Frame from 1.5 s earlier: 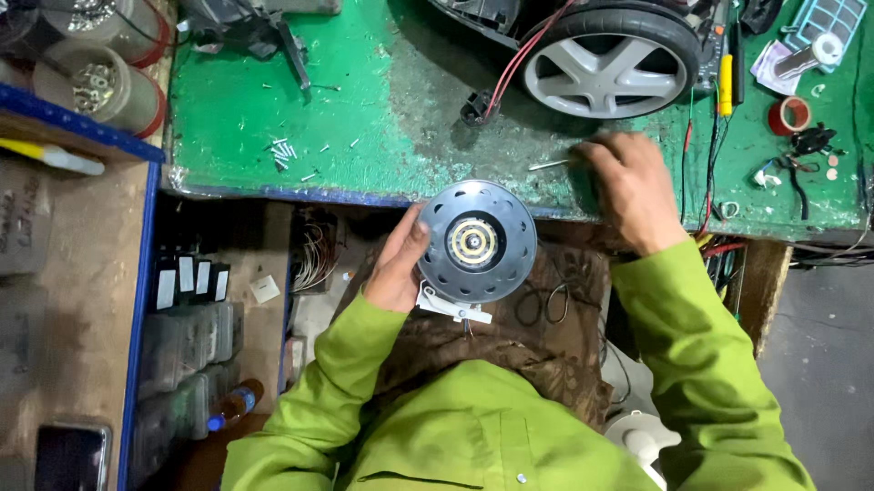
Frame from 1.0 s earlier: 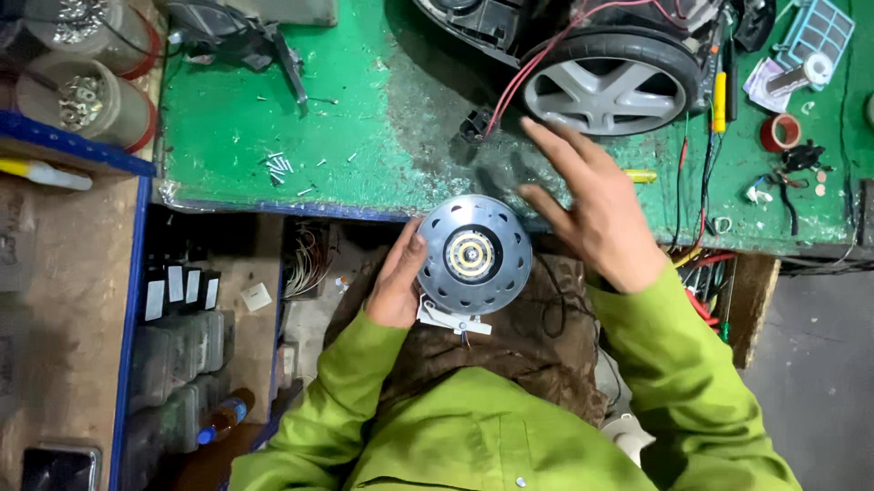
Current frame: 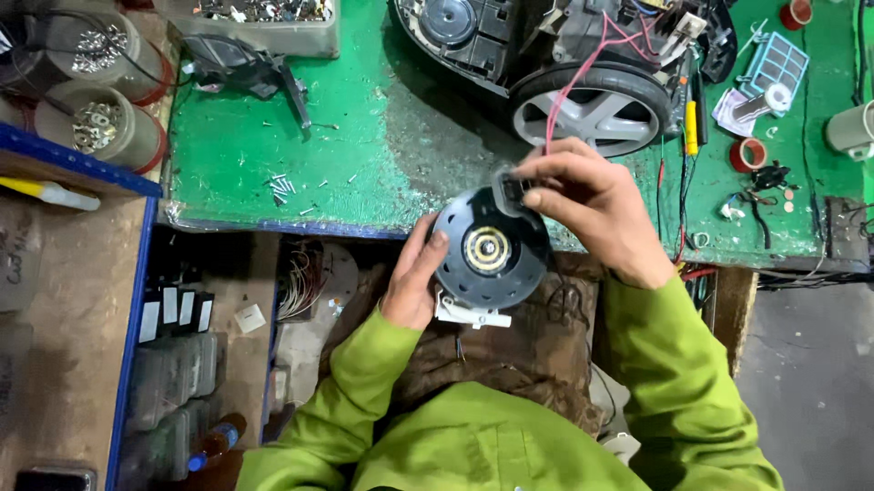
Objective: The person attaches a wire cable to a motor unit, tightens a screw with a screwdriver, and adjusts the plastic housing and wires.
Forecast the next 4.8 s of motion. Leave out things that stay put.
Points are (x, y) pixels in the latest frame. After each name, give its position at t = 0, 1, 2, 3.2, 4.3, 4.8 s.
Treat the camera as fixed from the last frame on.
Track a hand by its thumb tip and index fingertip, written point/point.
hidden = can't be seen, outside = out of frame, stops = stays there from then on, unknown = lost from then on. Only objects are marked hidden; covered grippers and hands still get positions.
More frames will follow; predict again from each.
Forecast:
black round cord reel with white bracket: (488, 250) (506, 198) (520, 203) (505, 188) (556, 239) (580, 229)
black connector with red wires: (513, 192) (548, 197) (654, 189) (588, 209) (633, 226) (640, 227)
left hand: (441, 232)/(447, 210) (464, 195)/(458, 166) (487, 192)/(469, 171) (478, 210)/(443, 165) (563, 168)/(549, 175) (589, 150)/(580, 188)
right hand: (524, 201)/(518, 171) (565, 204)/(561, 179) (650, 188)/(641, 166) (611, 202)/(601, 189) (646, 216)/(641, 211) (661, 221)/(649, 210)

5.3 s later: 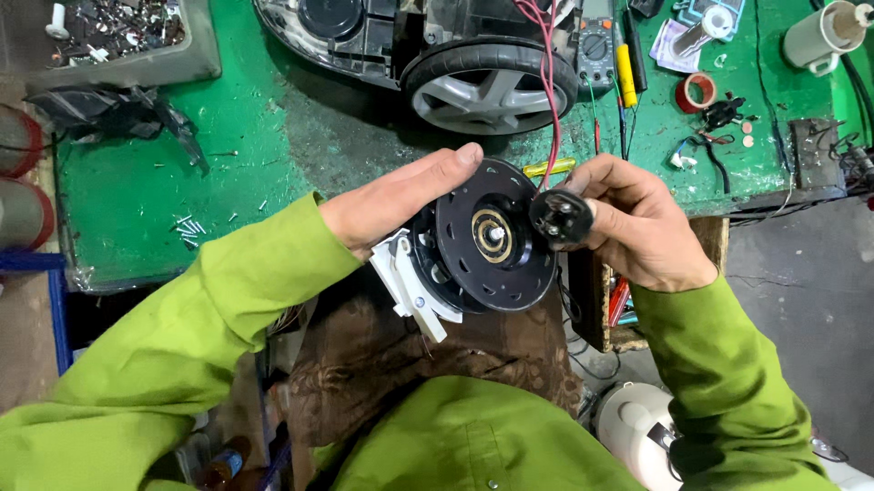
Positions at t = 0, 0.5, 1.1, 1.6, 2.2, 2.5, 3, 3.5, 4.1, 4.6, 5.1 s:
black round cord reel with white bracket: (489, 237) (494, 230) (503, 219) (509, 218) (505, 227) (508, 227) (504, 226) (515, 190) (482, 213) (473, 210) (474, 204)
black connector with red wires: (560, 218) (519, 221) (517, 210) (516, 212) (506, 230) (510, 227) (508, 226) (524, 193) (483, 215) (482, 200) (485, 202)
left hand: (492, 157)/(503, 198) (471, 144)/(498, 151) (514, 123)/(535, 163) (526, 134)/(545, 160) (530, 147)/(560, 158) (539, 149)/(562, 159) (533, 160)/(544, 171) (360, 155)/(448, 152) (448, 226)/(440, 189) (455, 203)/(407, 186) (467, 219)/(415, 172)
right hand: (578, 213)/(570, 197) (544, 228)/(542, 196) (558, 217)/(538, 186) (566, 221)/(542, 196) (529, 233)/(548, 192) (537, 230)/(553, 195) (565, 216)/(585, 153) (557, 208)/(565, 153) (525, 239)/(567, 188) (497, 207)/(500, 183) (503, 204)/(506, 192)

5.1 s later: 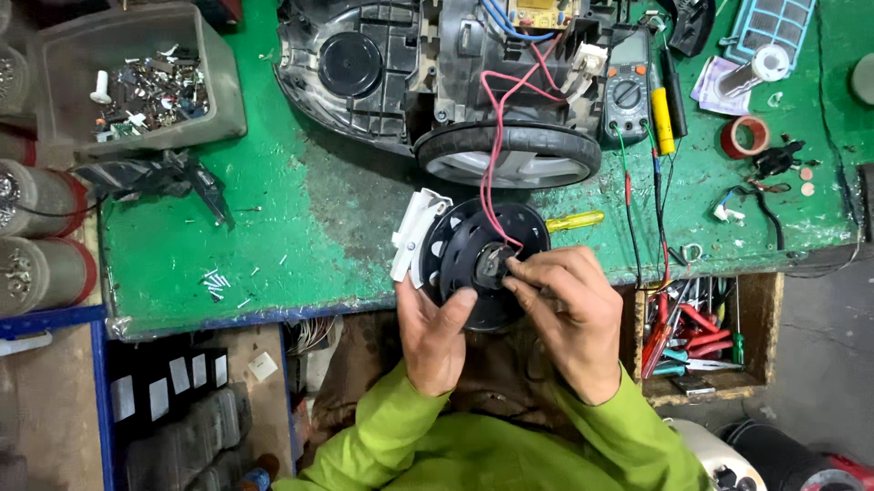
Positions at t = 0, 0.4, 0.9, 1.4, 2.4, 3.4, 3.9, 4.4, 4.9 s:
black round cord reel with white bracket: (485, 263) (484, 264) (482, 272) (481, 265) (474, 246) stops
black connector with red wires: (496, 265) (503, 269) (498, 277) (490, 271) (475, 246) stops
black power cable: hidden hidden hidden hidden hidden (561, 345) (556, 353) (574, 365) (536, 405)
left hand: (472, 292)/(423, 234) (484, 300)/(420, 237) (479, 302)/(419, 239) (468, 287)/(421, 230) (394, 314)/(358, 257) (419, 357)/(449, 351) (407, 350)/(421, 329) (332, 333)/(335, 329) (508, 383)/(501, 346)
right hand: (510, 277)/(513, 267) (508, 288)/(516, 267) (509, 292)/(513, 280) (499, 289)/(506, 271) (503, 272)/(522, 230) (615, 362)/(617, 341) (579, 364)/(583, 333) (594, 379)/(584, 373) (563, 416)/(551, 406)

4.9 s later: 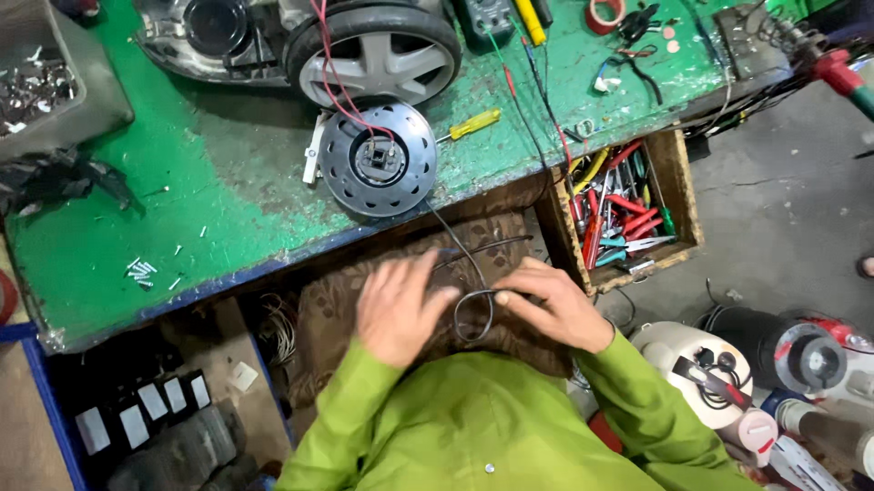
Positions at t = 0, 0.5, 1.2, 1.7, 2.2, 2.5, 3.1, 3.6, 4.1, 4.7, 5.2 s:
large red-handled screwdriver: (593, 235) (593, 235) (597, 233) (602, 220) (607, 209) (537, 236) (531, 229) (526, 206) (497, 228) (488, 248) (499, 242)
black power cable: (477, 297) (476, 307) (416, 221) stops
left hand: (446, 285)/(435, 257) (454, 254)/(462, 261) (446, 258)/(448, 240) (395, 294)/(392, 269) (402, 312)/(399, 285) (407, 311)/(400, 298) (386, 263)/(394, 240) (394, 251)/(391, 241) (237, 290)/(224, 279) (168, 254)/(164, 249) (167, 261)/(158, 234)
right hand: (499, 296)/(489, 293) (523, 351)/(519, 341) (594, 263)/(609, 233) unknown

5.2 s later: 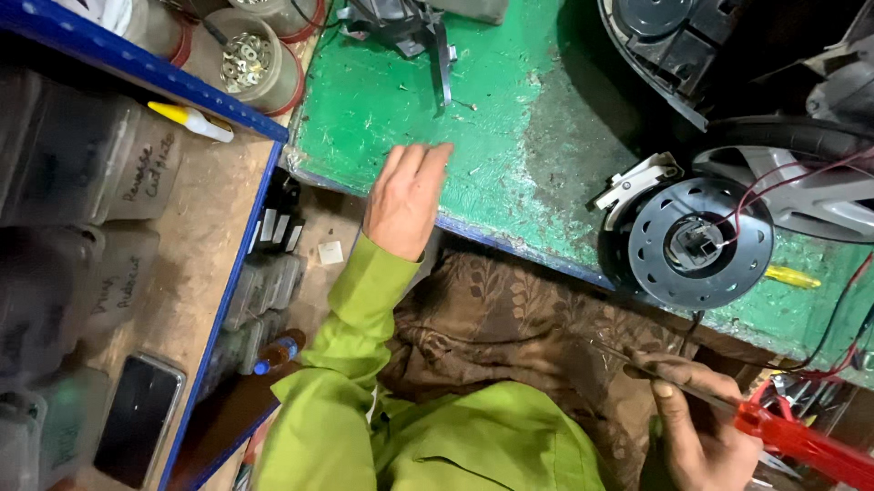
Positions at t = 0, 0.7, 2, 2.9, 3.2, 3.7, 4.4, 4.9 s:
large red-handled screwdriver: (754, 419) (826, 447) outside outside outside outside (860, 243) outside
small silver screw: hidden (534, 223) (667, 288) hidden hidden hidden hidden hidden
left hand: (432, 171)/(448, 145) (525, 224)/(534, 215) (670, 305)/(685, 274) (724, 261)/(733, 213) (721, 259)/(733, 213) (740, 261)/(731, 218) (746, 254)/(743, 244) (726, 266)/(724, 243)
right hand: (661, 384)/(667, 375) (716, 394)/(729, 386) (802, 398)/(815, 385) (800, 295)/(814, 284) (785, 289)/(798, 278) (758, 264)/(784, 246) outside outside

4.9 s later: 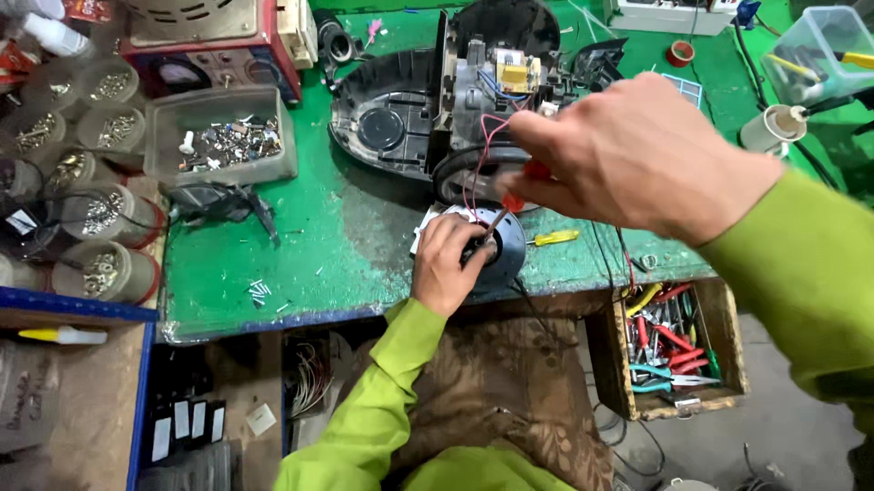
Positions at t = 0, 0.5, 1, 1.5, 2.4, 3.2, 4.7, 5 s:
black round cord reel with white bracket: (481, 247) (481, 247) (481, 247) (481, 247) (481, 247) (480, 249) (439, 259) (442, 256)
large red-handled screwdriver: (520, 192) (501, 196) (499, 198) (506, 180) (492, 193) (699, 375) (648, 398) (648, 398)
left hand: (491, 243)/(481, 231) (488, 262)/(460, 217) (487, 260)/(457, 216) (488, 258)/(460, 214) (485, 256)/(454, 211) (425, 245)/(430, 213) (410, 244)/(393, 177) (419, 260)/(403, 187)
right hand: (503, 203)/(543, 162) (494, 209)/(546, 168) (498, 193)/(550, 164) (500, 208)/(518, 175) (502, 206)/(483, 151) (697, 389)/(717, 394) (462, 300)/(444, 297) (448, 300)/(432, 296)

